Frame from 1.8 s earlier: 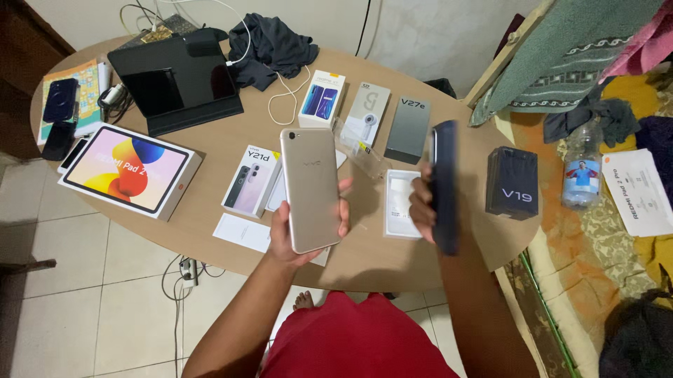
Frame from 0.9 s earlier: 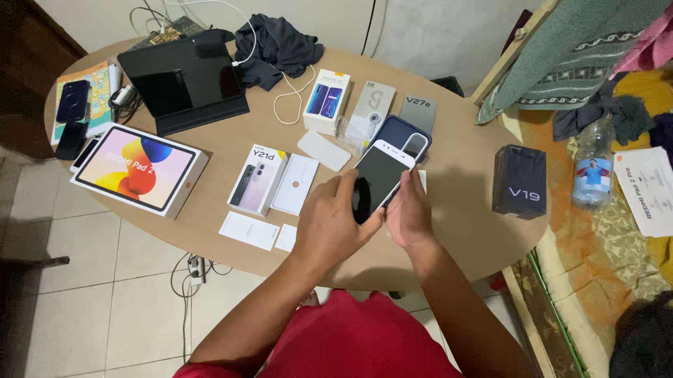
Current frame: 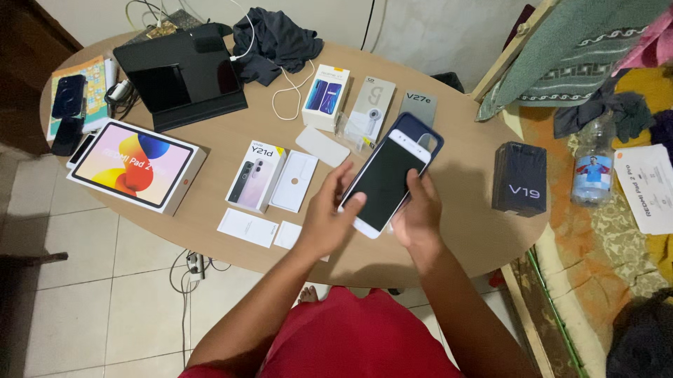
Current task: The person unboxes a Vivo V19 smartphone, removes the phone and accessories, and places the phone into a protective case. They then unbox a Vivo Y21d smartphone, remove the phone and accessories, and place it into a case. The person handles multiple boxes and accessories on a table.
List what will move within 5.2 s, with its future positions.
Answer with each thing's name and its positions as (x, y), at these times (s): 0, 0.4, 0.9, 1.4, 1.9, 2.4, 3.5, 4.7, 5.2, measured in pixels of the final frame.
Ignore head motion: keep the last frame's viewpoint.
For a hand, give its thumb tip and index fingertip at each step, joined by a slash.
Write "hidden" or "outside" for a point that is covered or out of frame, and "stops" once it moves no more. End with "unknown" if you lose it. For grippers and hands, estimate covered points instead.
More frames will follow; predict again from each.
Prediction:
gold smartphone with white front: (384, 183) (389, 177) (390, 169) (389, 172) (378, 181) (375, 181) (361, 155) hidden hidden
navy blue phone case: (393, 166) (397, 157) (396, 163) (389, 172) (378, 181) (375, 181) (361, 155) (377, 155) (376, 157)
left hand: (362, 196)/(351, 162) (349, 210)/(363, 195) (341, 201)/(354, 199) (342, 197)/(352, 195) (339, 199)/(345, 192) (340, 204)/(345, 194) (333, 185)/(349, 173) (356, 204)/(360, 178) (357, 209)/(359, 183)
right hand: (415, 171)/(402, 158) (423, 162)/(402, 148) (405, 174)/(401, 154) (399, 181)/(394, 166) (408, 140)/(399, 137) (405, 134)/(399, 132) (383, 161)/(365, 160) (388, 166)/(374, 155) (387, 170)/(369, 159)

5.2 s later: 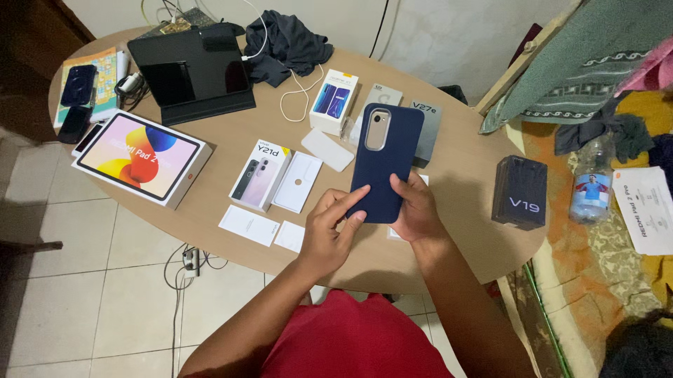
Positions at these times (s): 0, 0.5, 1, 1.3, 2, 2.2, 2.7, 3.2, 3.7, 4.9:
gold smartphone with white front: hidden (359, 156) (338, 162) (327, 188) (263, 216) (227, 201) (177, 203) (165, 191) (166, 143) (136, 151)
navy blue phone case: (385, 164) (356, 157) (338, 162) (327, 188) (264, 217) (228, 203) (177, 204) (165, 191) (166, 143) (136, 151)
left hand: (364, 214)/(368, 188) (357, 197)/(353, 173) (323, 187)/(339, 169) (314, 218)/(308, 193) (242, 237)/(252, 222) (203, 218)/(216, 206) (146, 222)/(165, 207) (152, 215)/(161, 205) (125, 180)/(131, 175) (87, 148)/(88, 137)
right hand: (395, 176)/(377, 166) (370, 191)/(373, 159) (365, 191)/(370, 152) (355, 212)/(352, 175) (292, 212)/(279, 200) (252, 199)/(243, 189) (204, 186)/(177, 188) (176, 169)/(145, 177) (185, 123)/(152, 128) (155, 140)/(135, 134)

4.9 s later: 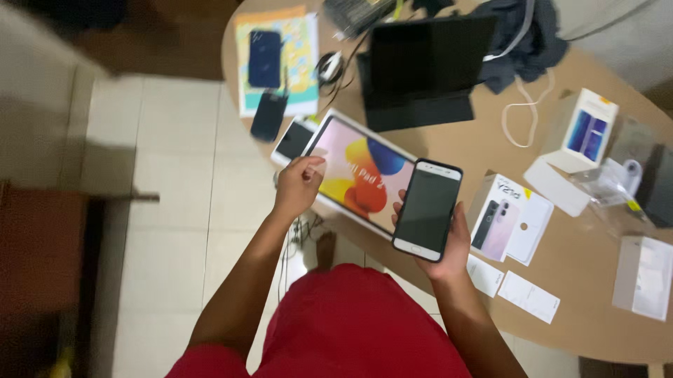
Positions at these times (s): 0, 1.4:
gold smartphone with white front: (428, 209) (328, 290)
navy blue phone case: (428, 209) (328, 290)
left hand: (320, 173)/(321, 160) (291, 236)/(289, 230)
right hand: (463, 203)/(422, 184) (327, 295)/(329, 282)

